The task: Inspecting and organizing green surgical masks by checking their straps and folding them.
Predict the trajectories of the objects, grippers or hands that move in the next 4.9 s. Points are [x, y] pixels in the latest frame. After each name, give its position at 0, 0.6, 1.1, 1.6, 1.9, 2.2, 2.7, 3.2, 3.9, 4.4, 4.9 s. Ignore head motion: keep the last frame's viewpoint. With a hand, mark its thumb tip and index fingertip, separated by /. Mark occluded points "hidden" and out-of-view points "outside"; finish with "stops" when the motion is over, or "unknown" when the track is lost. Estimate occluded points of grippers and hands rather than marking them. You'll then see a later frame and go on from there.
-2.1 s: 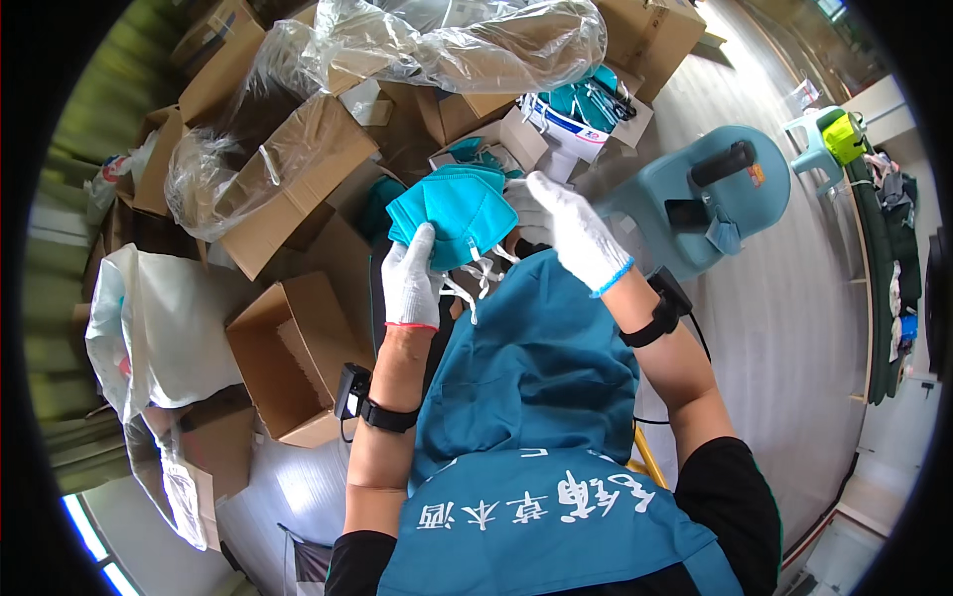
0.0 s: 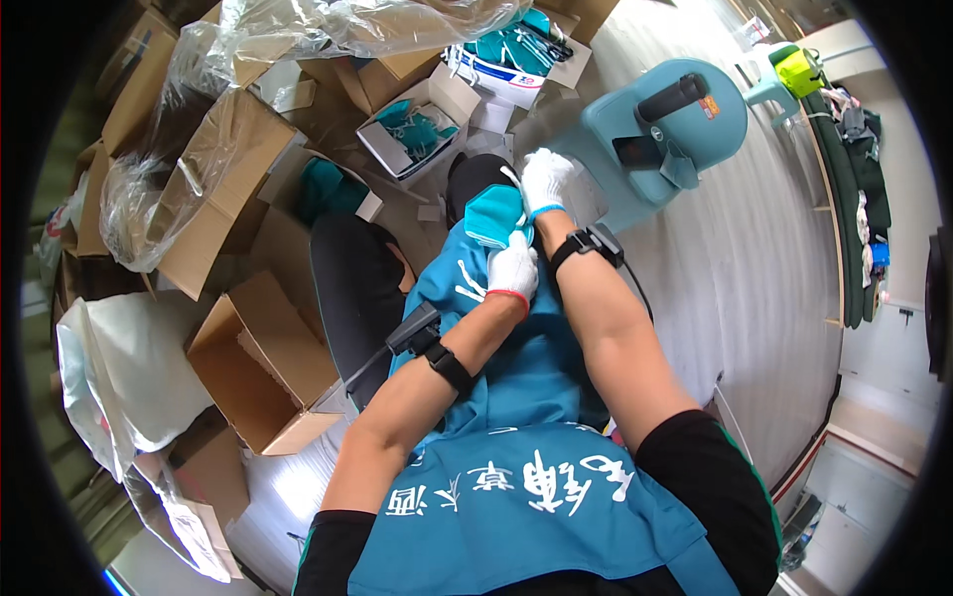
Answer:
bunch of teal folded masks: [496, 216] [504, 243] [486, 215] [504, 222] [483, 199] [469, 208] [475, 199] [446, 205] [504, 282] [508, 280] [509, 275]
bunch of white elastic straps: [518, 198] [517, 234] [503, 261] [489, 289] [492, 218] [490, 210] [495, 205] [471, 222] hidden hidden [443, 245]
left hand: [518, 227]/[525, 257] [524, 312]/[522, 303] [527, 203]/[525, 237] [473, 193]/[472, 233] [462, 195]/[461, 233] [428, 202]/[429, 239] [445, 192]/[452, 230] [440, 186]/[441, 221] [446, 227]/[446, 267] [427, 208]/[441, 255] [418, 191]/[423, 222]
right hand: [524, 160]/[531, 164] [507, 188]/[515, 187] [520, 180]/[525, 175] [512, 203]/[517, 203] [483, 168]/[492, 171] [482, 180]/[492, 190] [522, 172]/[513, 184] [472, 160]/[475, 165] [554, 102]/[567, 124] [496, 296]/[492, 288] [528, 285]/[520, 297]

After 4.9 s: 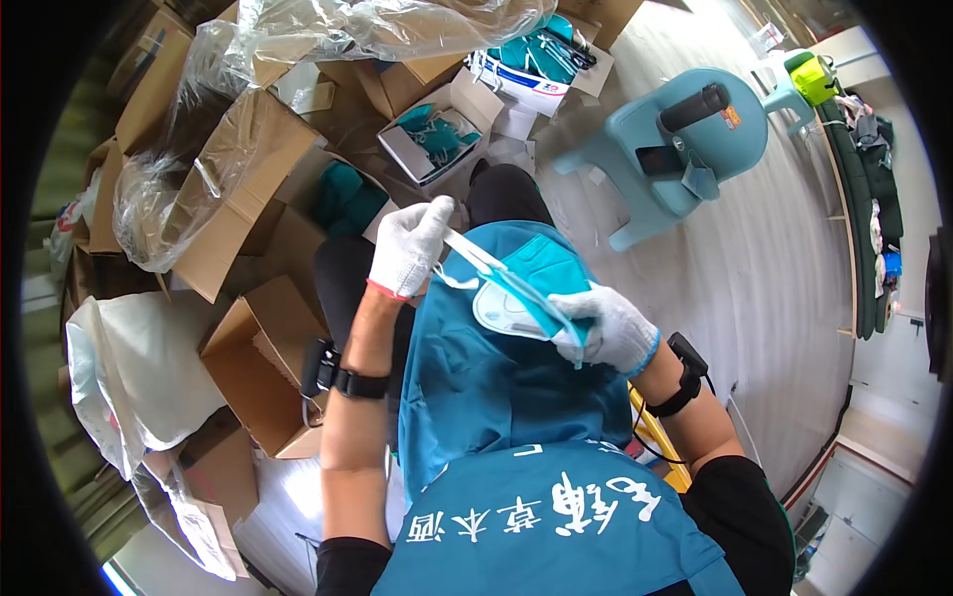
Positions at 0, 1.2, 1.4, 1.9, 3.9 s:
bunch of teal folded masks: [536, 288] [548, 331] [550, 331] [544, 331] [510, 282]
bunch of white elastic straps: [469, 256] [529, 268] [532, 266] [522, 239] [528, 274]
left hand: [444, 200]/[448, 231] [520, 227]/[537, 248] [519, 229]/[534, 250] [502, 195]/[510, 212] [506, 220]/[495, 244]
right hand: [555, 298]/[547, 310] [561, 340]/[559, 361] [595, 360]/[603, 384] [542, 293]/[513, 286] [550, 262]/[547, 281]

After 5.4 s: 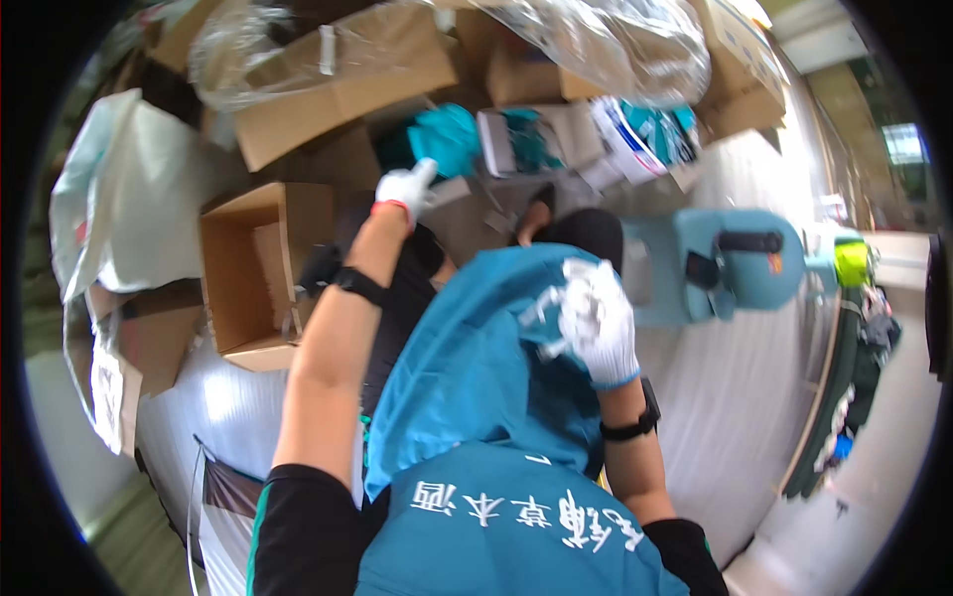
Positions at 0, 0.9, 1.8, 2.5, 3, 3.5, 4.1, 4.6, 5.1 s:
bunch of white elastic straps: [566, 305] [614, 313] [587, 446] [681, 363] [644, 336] [641, 338] [653, 333] [587, 379] [551, 485]
left hand: [436, 164]/[440, 176] [592, 302]/[603, 309] [539, 475]/[522, 460] [417, 334]/[426, 344] [615, 287]/[617, 327] [610, 331]/[614, 342] [631, 349]/[621, 365] [584, 394]/[561, 395] [481, 489]/[455, 485]
right hand: [601, 275]/[574, 273] [675, 274]/[651, 268] [564, 479]/[601, 466] [719, 318]/[710, 319] [691, 254]/[694, 292] [684, 262]/[682, 284] [702, 270]/[692, 290] [567, 415]/[596, 395] [607, 498]/[641, 478]

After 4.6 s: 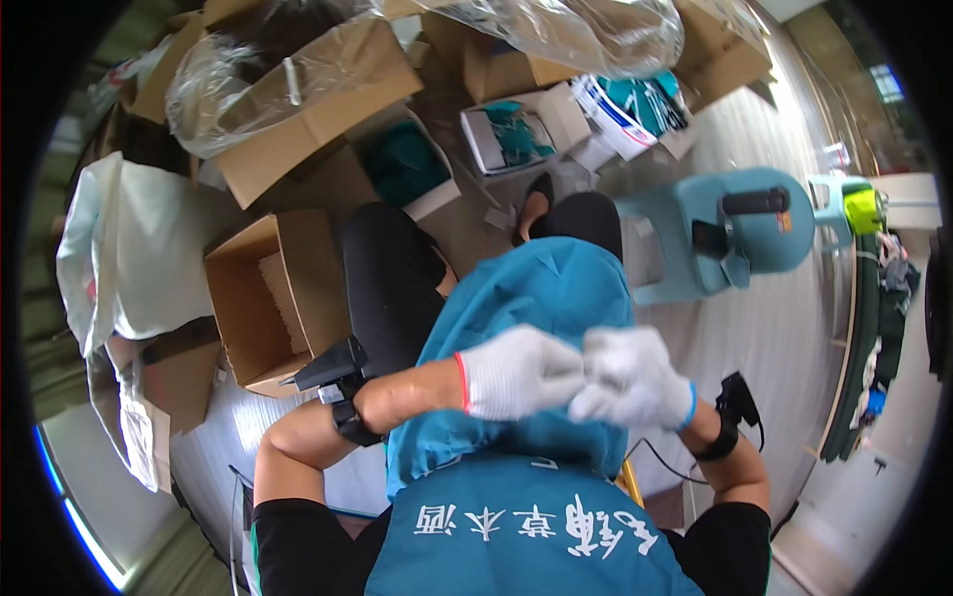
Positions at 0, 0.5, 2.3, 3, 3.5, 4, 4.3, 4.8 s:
bunch of white elastic straps: [585, 370] [556, 485] [395, 236] [251, 70] hidden hidden hidden hidden
left hand: [584, 387]/[561, 390] [481, 498]/[458, 495] [421, 219]/[420, 231] [243, 123]/[253, 121] [403, 219]/[400, 207] [363, 215]/[371, 203] [364, 214]/[373, 201] unknown
right hand: [569, 410]/[599, 384] [620, 492]/[654, 468] [536, 290]/[525, 310] [560, 291]/[548, 306] [555, 139]/[550, 145] [517, 148]/[526, 154] [514, 148]/[523, 134] [498, 139]/[501, 121]

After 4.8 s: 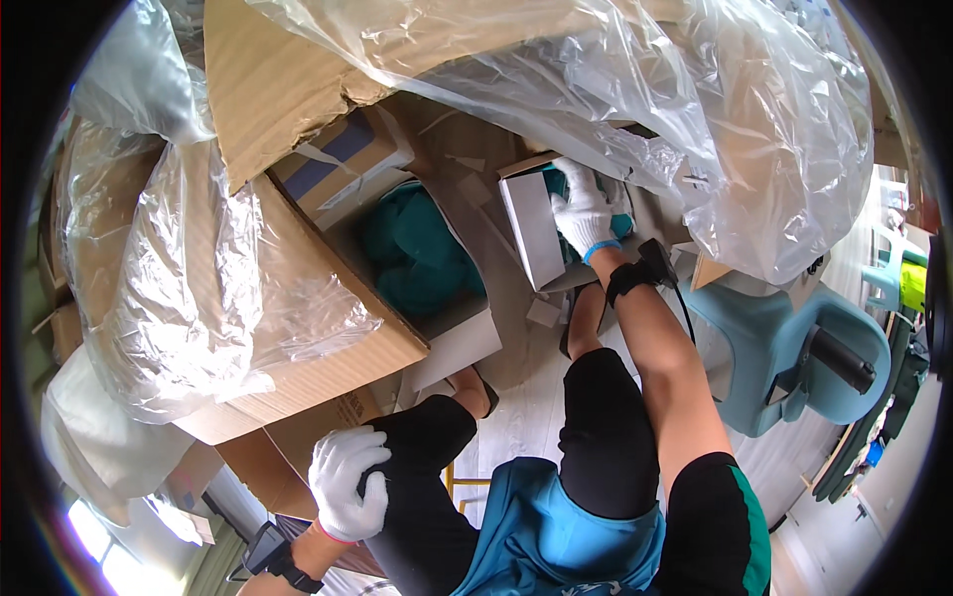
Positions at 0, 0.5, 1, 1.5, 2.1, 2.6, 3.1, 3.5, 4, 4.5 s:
bunch of teal folded masks: [560, 186] [586, 196] [637, 285] [624, 555] [622, 595] [633, 578] [506, 530] [486, 560] [451, 504] [408, 494]
bunch of white elastic straps: hidden hidden hidden [537, 595] outside outside outside [520, 586] hidden hidden
right hand: [559, 198]/[565, 168] [609, 203]/[616, 195] [685, 305]/[688, 291] [683, 567]/[690, 548] outside outside [543, 560]/[547, 559] outside outside [411, 575]/[413, 583]

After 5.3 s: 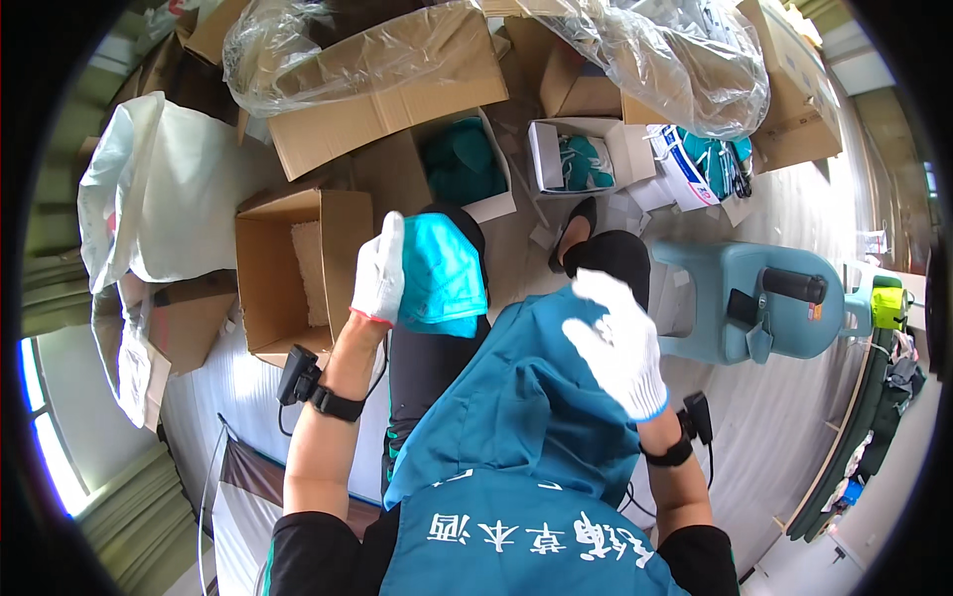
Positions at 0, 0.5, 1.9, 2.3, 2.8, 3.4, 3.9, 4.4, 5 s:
bunch of teal folded masks: [439, 274] [565, 251] [422, 286] [421, 279] [500, 282] hidden hidden hidden hidden
bunch of white elastic straps: hidden [547, 324] [431, 335] [631, 327] [521, 357] [620, 303] [626, 325] [646, 314] [628, 321]
left hand: [394, 217]/[422, 243] [518, 316]/[501, 317] [413, 239]/[408, 255] [394, 244]/[395, 254] [475, 284]/[470, 277] [509, 213]/[525, 210] [580, 345]/[619, 314] [618, 329]/[620, 339] [604, 375]/[591, 375]
right hand: [575, 326]/[589, 287] [600, 275]/[609, 279] [437, 367]/[432, 359] [624, 342]/[617, 342] [518, 315]/[515, 322] [674, 263]/[650, 282] [698, 281]/[671, 300] [704, 282]/[693, 285] [663, 287]/[655, 291]

